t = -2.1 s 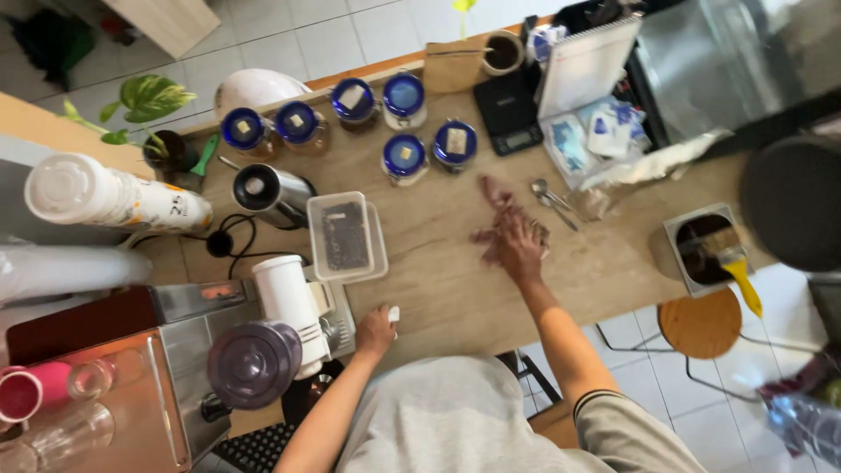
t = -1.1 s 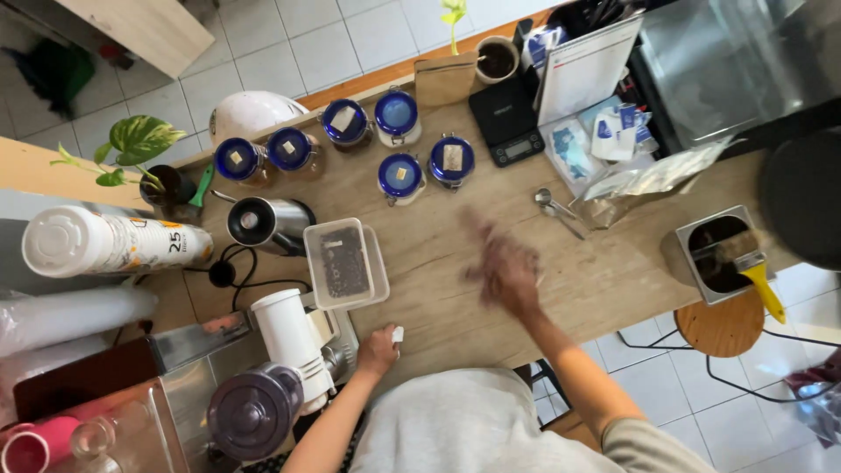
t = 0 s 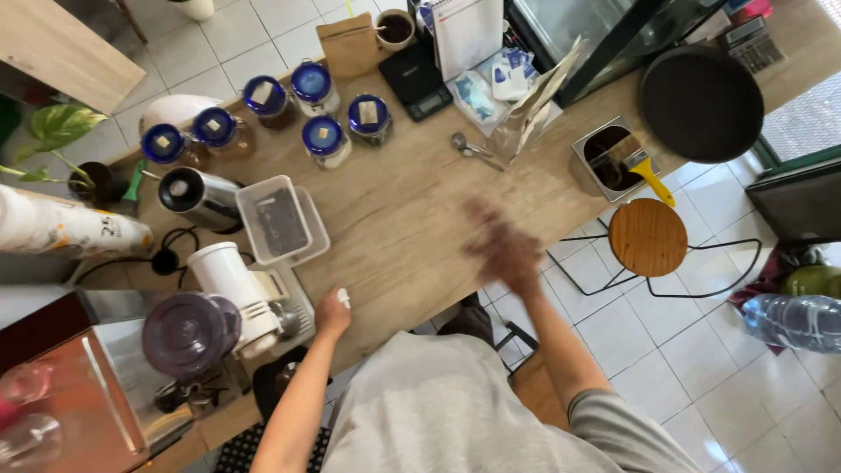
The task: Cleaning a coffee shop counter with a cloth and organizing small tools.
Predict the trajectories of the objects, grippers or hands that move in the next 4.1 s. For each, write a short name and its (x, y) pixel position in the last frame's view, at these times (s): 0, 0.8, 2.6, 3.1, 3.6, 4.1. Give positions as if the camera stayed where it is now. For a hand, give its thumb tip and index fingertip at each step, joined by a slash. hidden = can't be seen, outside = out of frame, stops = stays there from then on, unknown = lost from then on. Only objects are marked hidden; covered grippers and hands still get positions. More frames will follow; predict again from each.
red and white checkered cloth: (491, 242) (520, 227) (417, 221) (400, 187) (469, 197) (550, 184)
small crumpled white tissue: (343, 297) (409, 264) (373, 258) (377, 262) (377, 250) (366, 257)
left hand: (343, 300)/(341, 294) (417, 252)/(416, 278) (386, 259)/(357, 245) (391, 266)/(361, 251) (386, 257)/(362, 241) (368, 266)/(361, 250)
right hand: (491, 249)/(486, 232) (505, 223)/(505, 219) (430, 223)/(413, 217) (405, 186)/(395, 187) (469, 199)/(456, 192) (553, 200)/(549, 169)

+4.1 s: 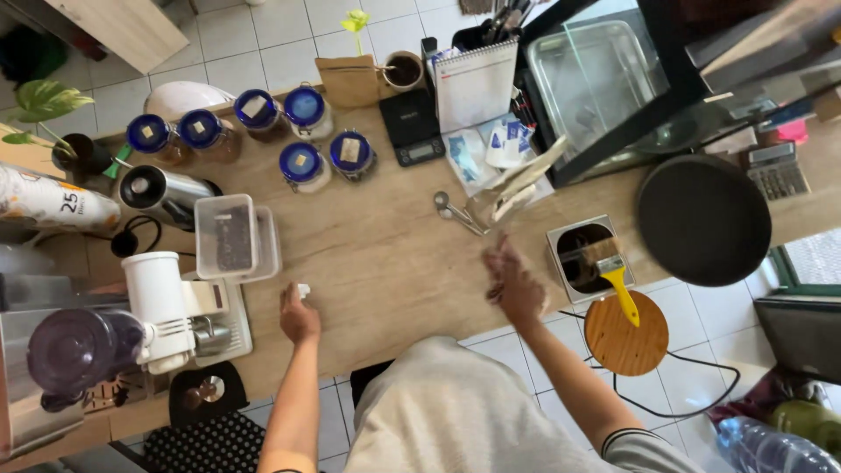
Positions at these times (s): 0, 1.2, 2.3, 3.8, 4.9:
red and white checkered cloth: (503, 267) (383, 269) (302, 267) (361, 260) (379, 269)
small crumpled white tissue: (302, 290) (319, 312) (213, 293) (162, 300) (291, 276)
left hand: (303, 300)/(300, 282) (340, 302)/(341, 289) (244, 278)/(241, 274) (213, 270)/(208, 272) (299, 272)/(293, 264)
right hand: (503, 283)/(505, 251) (426, 256)/(433, 238) (393, 258)/(389, 251) (496, 278)/(489, 259) (470, 261)/(467, 250)

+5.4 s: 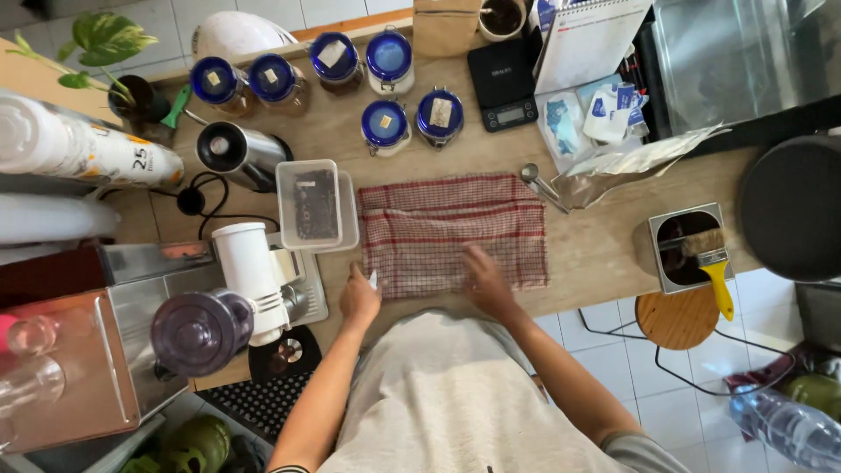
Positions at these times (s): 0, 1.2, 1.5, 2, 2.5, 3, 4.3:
red and white checkered cloth: (452, 234) (485, 221) (426, 228) (457, 191) (469, 169) (451, 237) (483, 255)
small crumpled white tissue: (373, 279) (387, 282) (381, 287) (371, 295) (371, 300) (366, 300) (363, 298)
left hand: (384, 283)/(356, 267) (396, 283)/(384, 298) (384, 276)/(377, 296) (386, 269)/(379, 293) (387, 270)/(378, 295) (382, 270)/(373, 294) (376, 272)/(369, 298)
right hand: (463, 280)/(459, 254) (462, 242)/(496, 219) (446, 255)/(439, 231) (430, 191)/(436, 170) (452, 174)/(448, 147) (445, 239)/(442, 221) (499, 262)/(496, 251)

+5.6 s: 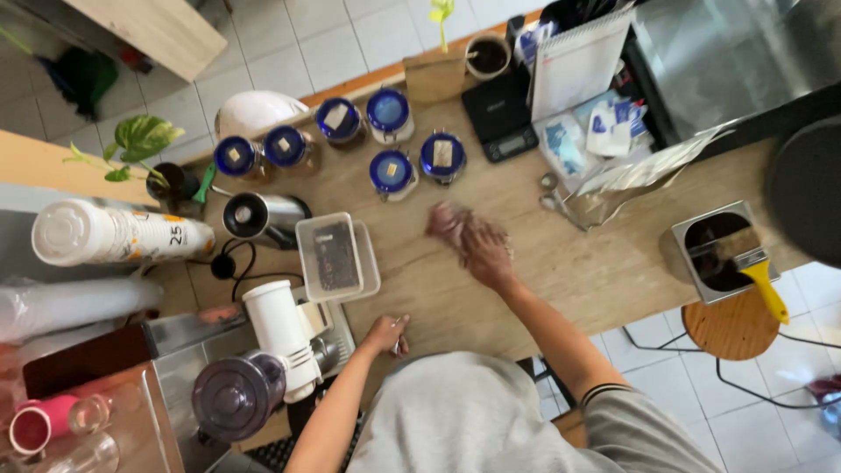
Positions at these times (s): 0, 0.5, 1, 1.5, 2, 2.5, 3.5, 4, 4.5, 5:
red and white checkered cloth: (463, 231) (475, 221) (480, 215) (490, 232) (580, 284) (484, 331) (597, 261) (582, 275) (570, 294) (552, 257)
small crumpled white tissue: (397, 344) (395, 355) (394, 354) (395, 354) (396, 323) (430, 316) (495, 297) (522, 292) (545, 306) (518, 307)
left hand: (407, 319)/(404, 341) (406, 329)/(402, 348) (406, 329)/(400, 347) (407, 330)/(405, 351) (404, 316)/(403, 338) (426, 328)/(423, 311) (490, 304)/(487, 297) (521, 292)/(520, 297) (561, 303)/(546, 315) (521, 309)/(530, 295)
right hand: (467, 254)/(465, 222) (475, 226)/(465, 210) (474, 214)/(462, 205) (472, 246)/(478, 234) (574, 282)/(586, 277) (478, 352)/(474, 336) (595, 283)/(588, 260) (588, 298)/(578, 271) (575, 311)/(561, 296) (558, 286)/(562, 278)

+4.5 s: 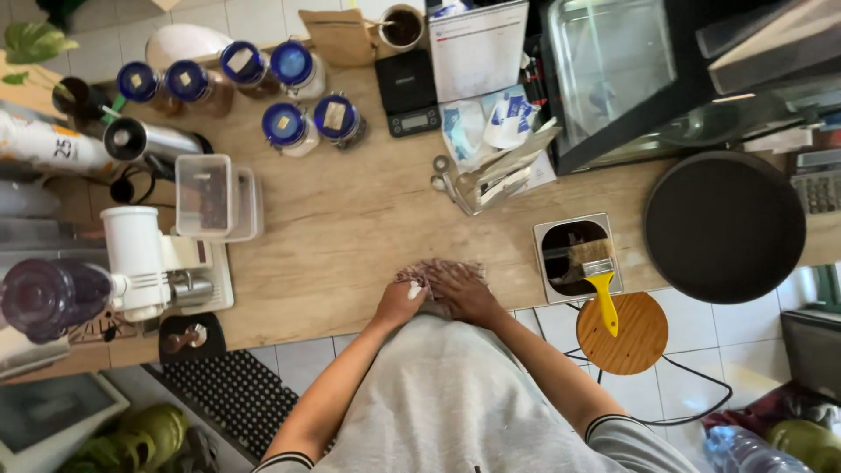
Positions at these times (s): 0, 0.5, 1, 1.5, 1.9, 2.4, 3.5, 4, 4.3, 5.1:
red and white checkered cloth: (439, 281) (443, 246) (376, 269) (379, 186) (398, 230) (369, 233) (391, 251) (473, 279) (393, 280) (414, 208)
small crumpled white tissue: (414, 289) (392, 286) (370, 284) (343, 273) (323, 275) hidden hidden hidden hidden hidden
left hand: (428, 288)/(415, 298) (394, 288)/(406, 277) (382, 290)/(374, 289) (351, 272)/(358, 269) (332, 267)/(329, 293) (331, 269)/(322, 298) stops
right hand: (440, 299)/(430, 281) (441, 274)/(450, 268) (390, 272)/(393, 262) (379, 237)/(366, 222) (405, 259)/(415, 237) (350, 250)/(367, 217) (392, 254)/(381, 244) (471, 288)/(466, 278) (388, 287)/(380, 281) (418, 219)/(404, 198)

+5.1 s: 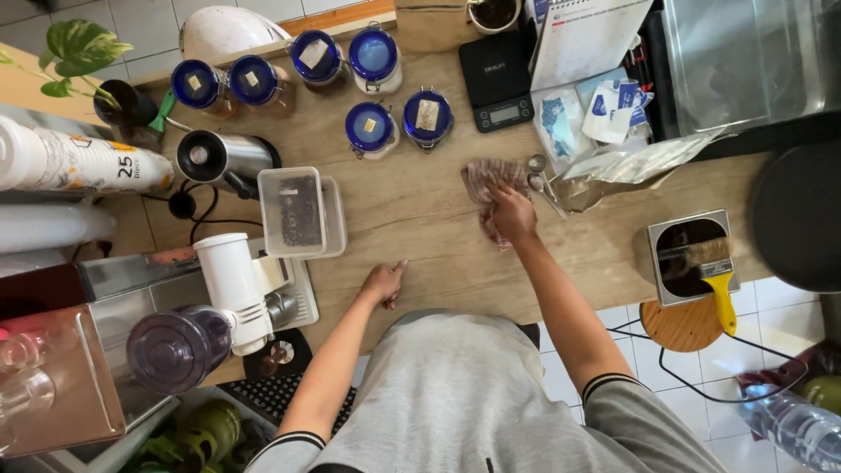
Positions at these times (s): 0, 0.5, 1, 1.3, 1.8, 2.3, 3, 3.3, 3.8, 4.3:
red and white checkered cloth: (494, 194) (491, 216) (456, 211) (468, 176) (507, 241) (573, 269) (567, 270) (524, 286) (518, 290) (561, 277)
small crumpled white tissue: hidden hidden hidden hidden hidden hidden hidden hidden (420, 300) (498, 315)
left hand: (404, 263)/(397, 294) (405, 262)/(398, 293) (404, 263)/(398, 294) (404, 261)/(398, 293) (404, 262)/(396, 293) (399, 261)/(392, 293) (397, 266)/(389, 296) (396, 267)/(389, 298) (424, 277)/(430, 282) (520, 301)/(508, 296)
right hand: (499, 205)/(483, 184) (478, 233)/(475, 195) (447, 229)/(440, 195) (451, 186)/(450, 157) (499, 258)/(488, 224) (536, 273)/(585, 250) (535, 275)/(564, 249) (514, 307)/(513, 272) (512, 302)/(512, 277) (567, 274)/(570, 255)

